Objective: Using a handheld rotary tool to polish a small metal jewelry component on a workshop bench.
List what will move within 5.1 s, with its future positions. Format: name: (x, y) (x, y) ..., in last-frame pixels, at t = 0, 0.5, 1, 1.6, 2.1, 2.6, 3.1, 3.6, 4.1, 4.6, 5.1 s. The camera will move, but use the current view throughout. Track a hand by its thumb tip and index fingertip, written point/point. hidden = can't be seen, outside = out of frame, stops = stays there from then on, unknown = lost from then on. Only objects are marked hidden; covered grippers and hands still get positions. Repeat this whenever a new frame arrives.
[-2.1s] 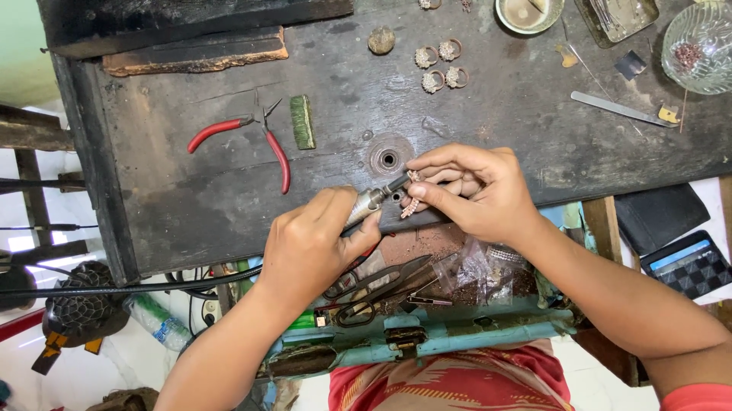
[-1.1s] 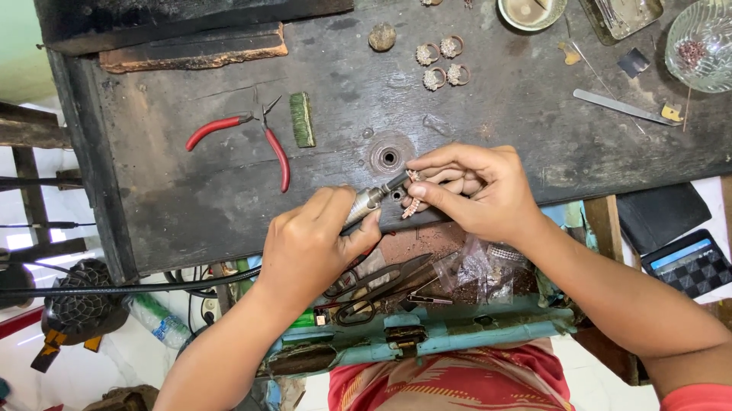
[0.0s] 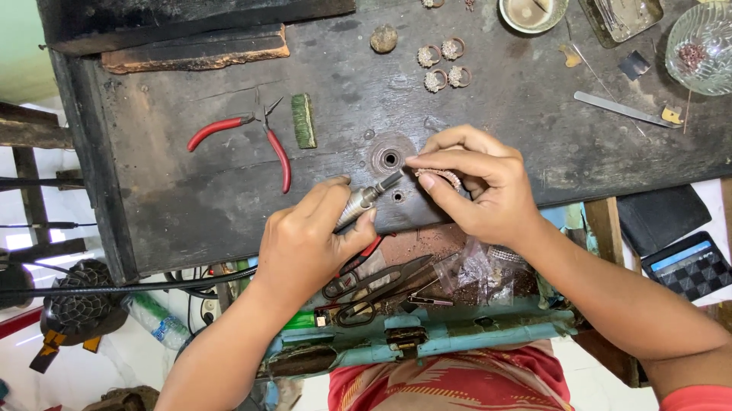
silver rotary tool handpiece: (357, 203) (359, 206) (362, 206) (360, 205) (361, 207) (362, 206) (360, 206) (360, 206) (358, 205) (356, 213) (360, 222)
curved studded metal jewelry piece: (441, 174) (440, 173) (441, 176) (441, 177) (440, 179) (440, 180) (440, 181) (441, 181) (441, 179) (426, 178) (416, 194)
left hand: (372, 209)/(350, 202) (370, 213)/(347, 210) (369, 211)/(349, 211) (371, 208)/(348, 209) (373, 211)/(349, 208) (372, 210)/(348, 209) (368, 209)/(345, 212) (366, 207)/(346, 212) (368, 209)/(345, 211) (367, 219)/(344, 214) (368, 225)/(345, 222)
right hand: (421, 176)/(416, 165) (415, 178)/(425, 172) (417, 177)/(424, 177) (415, 176)/(424, 176) (415, 172)/(428, 176) (414, 172)/(427, 176) (413, 173)/(428, 179) (413, 173)/(430, 182) (413, 174)/(426, 177) (415, 178)/(415, 175) (414, 181)/(418, 192)

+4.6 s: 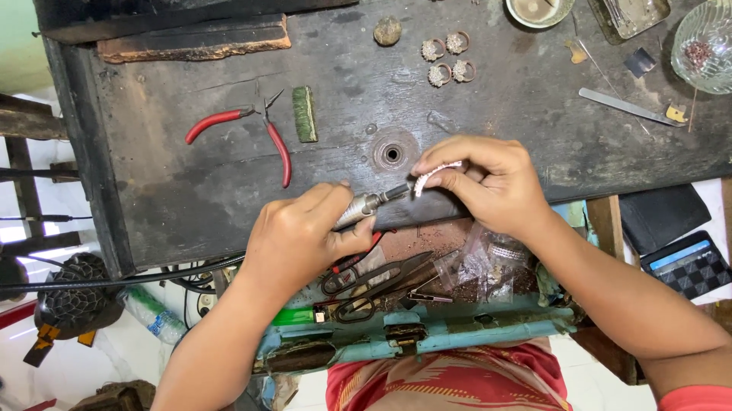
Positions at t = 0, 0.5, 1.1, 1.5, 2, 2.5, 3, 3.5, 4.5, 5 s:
curved studded metal jewelry piece: (430, 174) (419, 190) (419, 196) (418, 198) (419, 199) (419, 200) (419, 199) (419, 190) (421, 184) (408, 176)
left hand: (369, 215)/(346, 210) (370, 221)/(346, 218) (372, 227)/(348, 218) (365, 225)/(345, 218) (370, 226)/(347, 222) (369, 229)/(347, 221) (371, 228)/(346, 220) (366, 217)/(342, 216) (368, 207)/(345, 195) (378, 216)/(352, 200)
right hand: (418, 173)/(419, 171) (418, 177)/(421, 188) (417, 181)/(423, 194) (417, 183)/(422, 196) (417, 183)/(422, 197) (418, 183)/(423, 197) (417, 184)/(422, 196) (419, 183)/(422, 190) (412, 189)/(417, 153) (426, 179)/(431, 168)

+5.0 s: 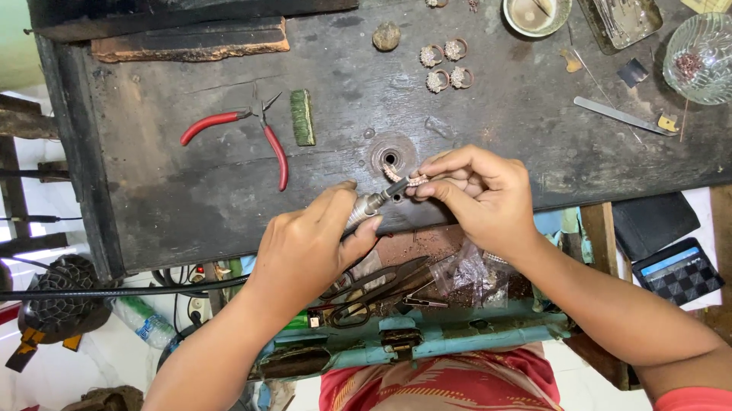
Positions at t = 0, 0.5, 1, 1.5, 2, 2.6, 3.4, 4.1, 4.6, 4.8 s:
left hand: (376, 221)/(350, 204) (382, 222)/(356, 213) (382, 223)/(356, 213) (380, 220)/(354, 212) (381, 222)/(354, 216) stops
right hand: (424, 185)/(429, 173) (420, 185)/(436, 192) (419, 186)/(433, 199) stops

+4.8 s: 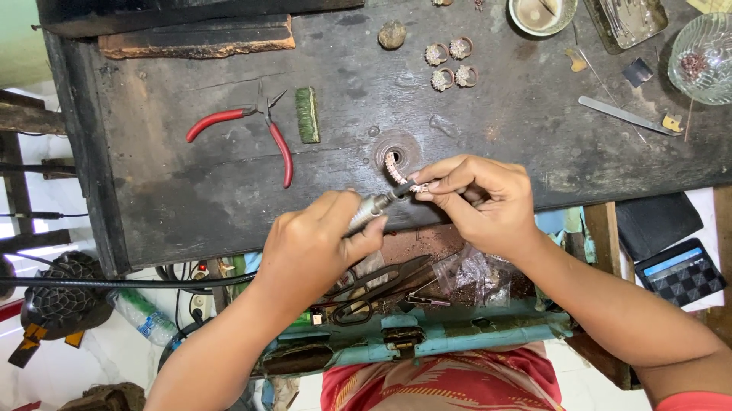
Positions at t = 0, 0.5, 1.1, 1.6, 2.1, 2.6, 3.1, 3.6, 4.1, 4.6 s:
silver rotary tool handpiece: (364, 212) (349, 194) (343, 189) (344, 192) (345, 181) (343, 167) (352, 175) (374, 208) (361, 198) (373, 209)
curved studded metal jewelry piece: (400, 179) (408, 178) (431, 177) (427, 169) (436, 173) (437, 174) (431, 163) (427, 168) (427, 162) (417, 180)
left hand: (382, 221)/(357, 218) (368, 201)/(343, 198) (360, 195)/(339, 197) (362, 195)/(340, 192) (353, 195)/(345, 182) (349, 185)/(337, 169) (362, 189)/(348, 176) (385, 226)/(373, 204) (374, 217)/(356, 197) (385, 224)/(373, 205)
right hand: (422, 185)/(434, 194) (426, 186)/(439, 191) (441, 174)/(438, 156) (423, 182)/(425, 149) (426, 188)/(432, 154) (447, 173)/(454, 157) (432, 193)/(458, 188) (428, 202)/(433, 173) (436, 191)/(458, 188) (430, 199)/(435, 154)

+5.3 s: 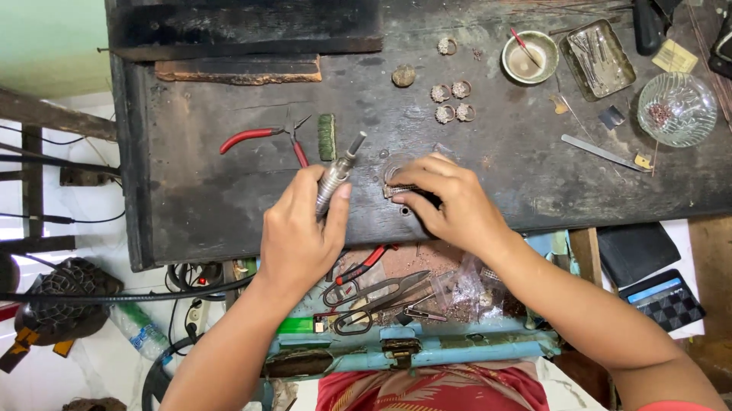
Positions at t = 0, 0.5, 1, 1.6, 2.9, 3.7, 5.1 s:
silver rotary tool handpiece: (333, 179) (343, 189) (351, 191) (370, 203) (374, 212) (382, 222) (381, 223)
curved studded metal jewelry piece: (400, 188) (413, 193) (426, 194) (423, 183) (425, 187) (426, 190) (422, 192)
left hand: (344, 188)/(331, 176) (355, 198)/(341, 184) (359, 202)/(348, 183) (373, 218)/(367, 202) (379, 227)/(372, 211) (389, 234)/(378, 222) (390, 233)/(377, 222)
right hand: (395, 193)/(390, 184) (423, 189)/(407, 180) (434, 189)/(435, 173) (434, 191)/(460, 209) (424, 221)/(428, 167) (426, 219)/(420, 186) (420, 221)/(415, 196)

